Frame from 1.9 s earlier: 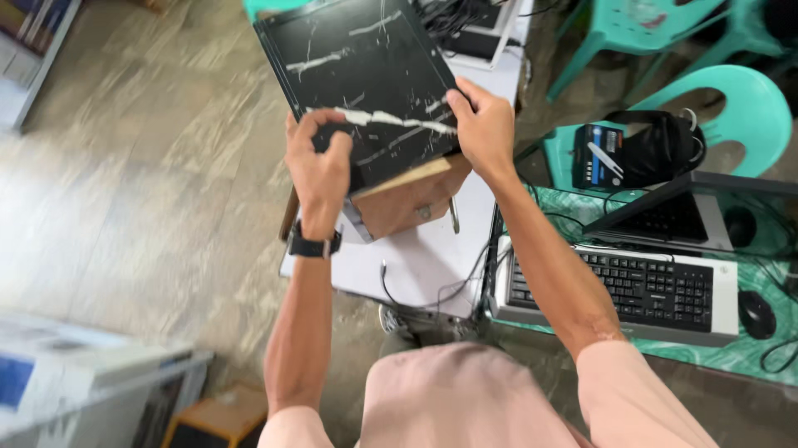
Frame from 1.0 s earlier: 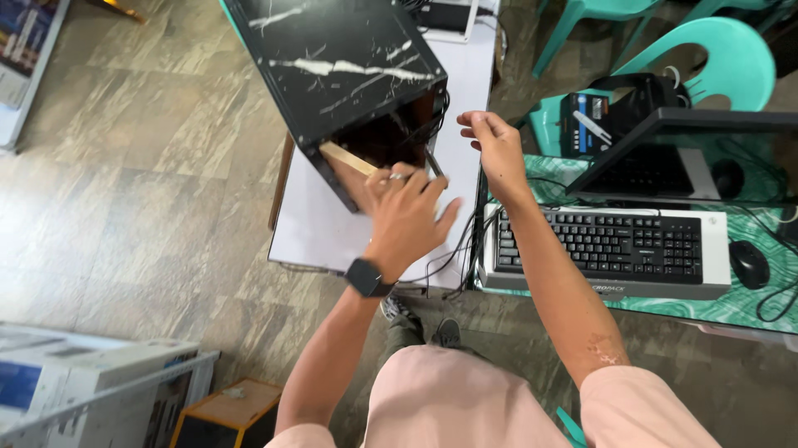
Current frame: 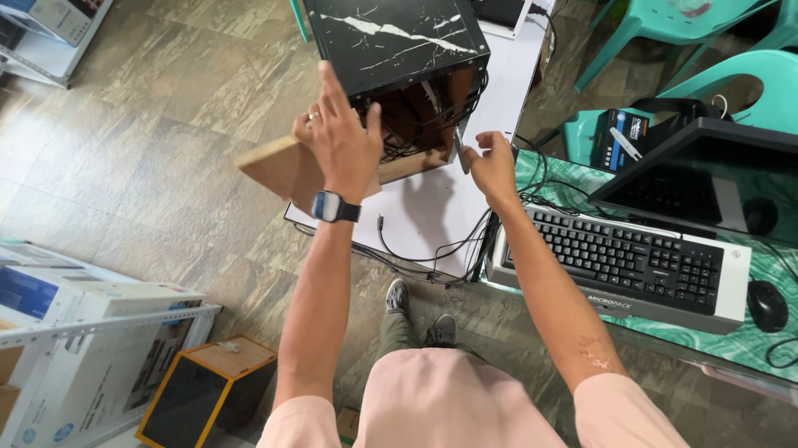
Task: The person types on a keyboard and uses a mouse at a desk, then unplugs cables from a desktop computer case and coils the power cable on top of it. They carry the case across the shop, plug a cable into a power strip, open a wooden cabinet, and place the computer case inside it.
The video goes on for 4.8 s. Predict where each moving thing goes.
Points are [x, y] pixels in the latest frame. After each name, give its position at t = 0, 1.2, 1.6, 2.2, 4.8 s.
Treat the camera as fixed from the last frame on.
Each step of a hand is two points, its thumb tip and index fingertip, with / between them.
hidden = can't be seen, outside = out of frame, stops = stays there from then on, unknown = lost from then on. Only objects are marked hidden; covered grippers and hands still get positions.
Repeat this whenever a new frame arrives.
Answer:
black power cable with white plug: hidden [422, 89] [422, 89] [418, 98] [419, 116]
right hand: [465, 148]/[478, 139] [467, 124]/[467, 121] [402, 134]/[402, 131] [392, 119]/[415, 103] [401, 127]/[398, 115]

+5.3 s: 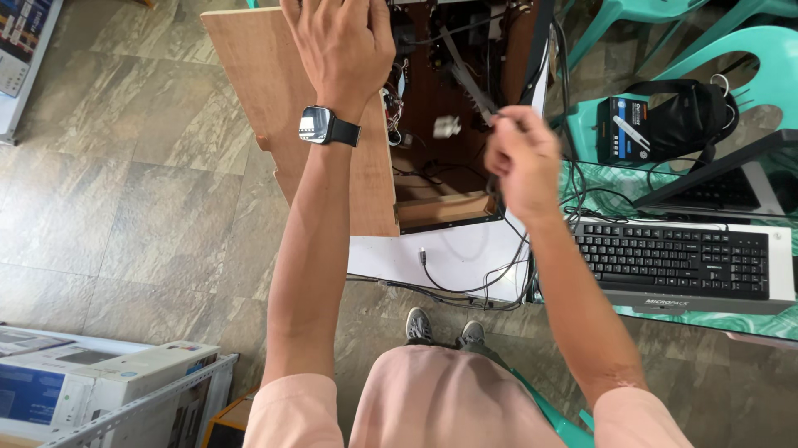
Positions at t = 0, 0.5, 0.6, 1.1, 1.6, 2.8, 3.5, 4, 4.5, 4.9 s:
black marble-patterned wooden cabinet: [447, 97] [450, 98] [449, 96] [448, 95] [447, 96] [455, 95] [450, 90] [443, 88] [440, 81] [440, 81]
black power cable with white plug: [493, 121] [655, 144] [667, 145] [571, 136] [548, 146] [546, 129] [513, 186] [514, 173] [574, 167] [686, 124]
right hand: [507, 124]/[501, 125] [693, 120]/[672, 122] [710, 114]/[686, 122] [577, 140]/[571, 131] [561, 141]/[549, 141] [524, 131]/[530, 134] [488, 187]/[506, 186] [470, 193]/[479, 179] [571, 171]/[565, 183] [680, 179]/[669, 187]

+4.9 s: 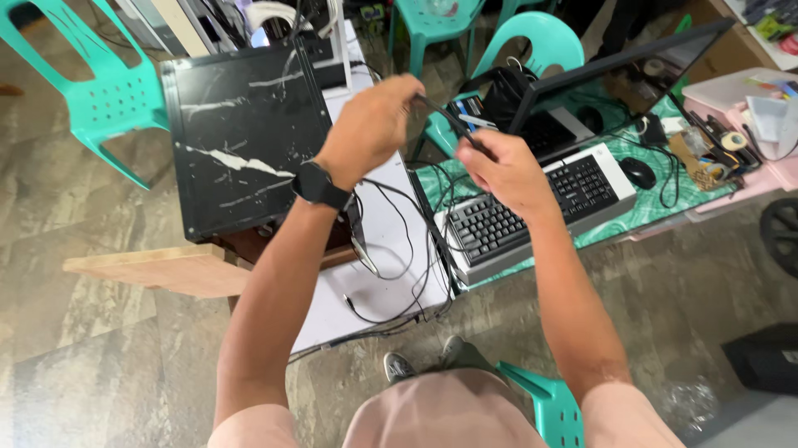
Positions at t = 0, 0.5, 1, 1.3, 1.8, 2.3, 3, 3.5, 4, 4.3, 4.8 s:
black marble-patterned wooden cabinet: [253, 156] [253, 156] [253, 156] [253, 156] [253, 156] [253, 156] [290, 148] [288, 150] [289, 169] [287, 198] [287, 198]
black power cable with white plug: [443, 115] [378, 44] [380, 12] [386, 39] [363, 29] [315, 31] [133, 50] [89, 70] [98, 105] [135, 114] [193, 114]
left hand: [402, 99]/[417, 90] [253, 29]/[256, 27] [315, 6]/[322, 8] [380, 24]/[378, 34] [353, 64]/[347, 67] [241, 10]/[244, 25] [108, 41]/[103, 40] [68, 89]/[69, 77] [84, 128]/[95, 128] [102, 134]/[111, 122] [130, 127]/[140, 121]
right hand: [463, 152]/[462, 161] [462, 129]/[457, 130] [420, 93]/[425, 76] [399, 82]/[384, 76] [373, 126]/[362, 112] [339, 110]/[340, 85] [253, 153]/[262, 122] [134, 193]/[151, 160] [28, 212]/[53, 190] [58, 188]/[82, 179] [125, 136]/[138, 133]

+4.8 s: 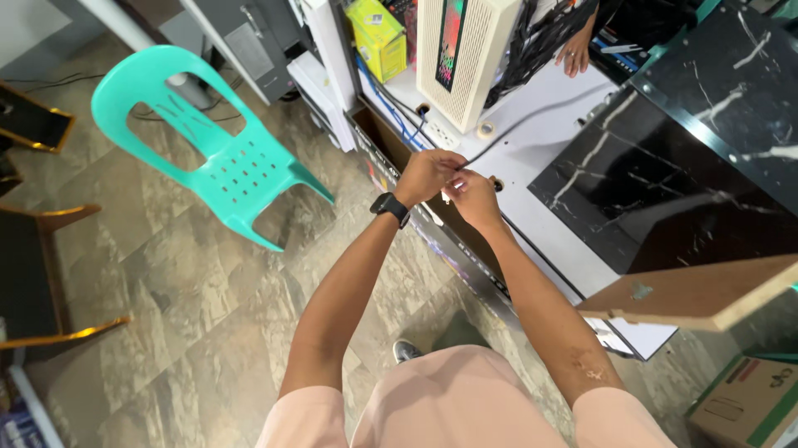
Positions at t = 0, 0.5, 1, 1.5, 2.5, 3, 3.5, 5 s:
black marble-patterned wooden cabinet: [686, 174] [686, 174] [686, 174] [686, 174] [686, 174] [686, 174] [686, 174] [703, 125]
left hand: [457, 171]/[468, 159] [424, 130]/[435, 122] [418, 136]/[426, 133] [416, 151]/[423, 147] [434, 171]/[442, 169] [505, 192]/[512, 193] [708, 343]/[739, 349] [756, 218]/outside
right hand: [440, 183]/[446, 176] [444, 121]/[452, 112] [437, 128]/[450, 121] [429, 123]/[456, 117] [419, 166]/[428, 169] [498, 193]/[504, 185] [597, 329]/[608, 315] outside

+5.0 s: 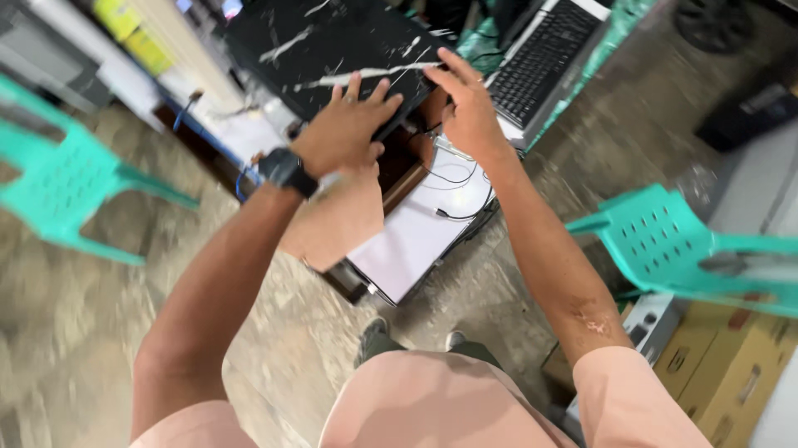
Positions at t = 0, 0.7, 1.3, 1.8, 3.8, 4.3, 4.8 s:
black marble-patterned wooden cabinet: [355, 81] [371, 108] [368, 93] [363, 93] [360, 86] [370, 90] [374, 105]
left hand: [374, 153]/[395, 95] [357, 152]/[383, 89] [346, 129]/[376, 71] [329, 60]/[358, 2] [386, 41]/outside [402, 106]/[364, 40] [399, 88]/[371, 64]
right hand: [454, 103]/[426, 71] [450, 132]/[434, 110] [436, 109]/[396, 67] [416, 48]/[377, 6] [410, 24]/outside [424, 80]/[390, 42] [430, 82]/[395, 50]

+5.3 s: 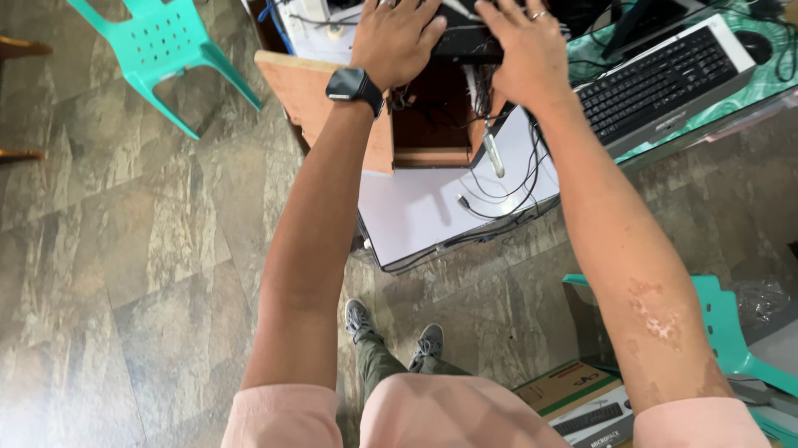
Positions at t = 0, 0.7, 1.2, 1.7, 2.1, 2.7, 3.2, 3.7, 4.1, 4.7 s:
black marble-patterned wooden cabinet: [449, 60] [451, 29] [449, 49] [449, 53] [451, 46] [454, 43] [450, 60] [444, 77] stops
right hand: [503, 63]/[480, 3] [501, 59]/[475, 0] [503, 62]/[476, 1] [505, 62]/[475, 4] [500, 63]/[474, 2] [500, 63]/[475, 4] [499, 75]/[474, 15] [509, 17]/outside outside/[513, 3] outside

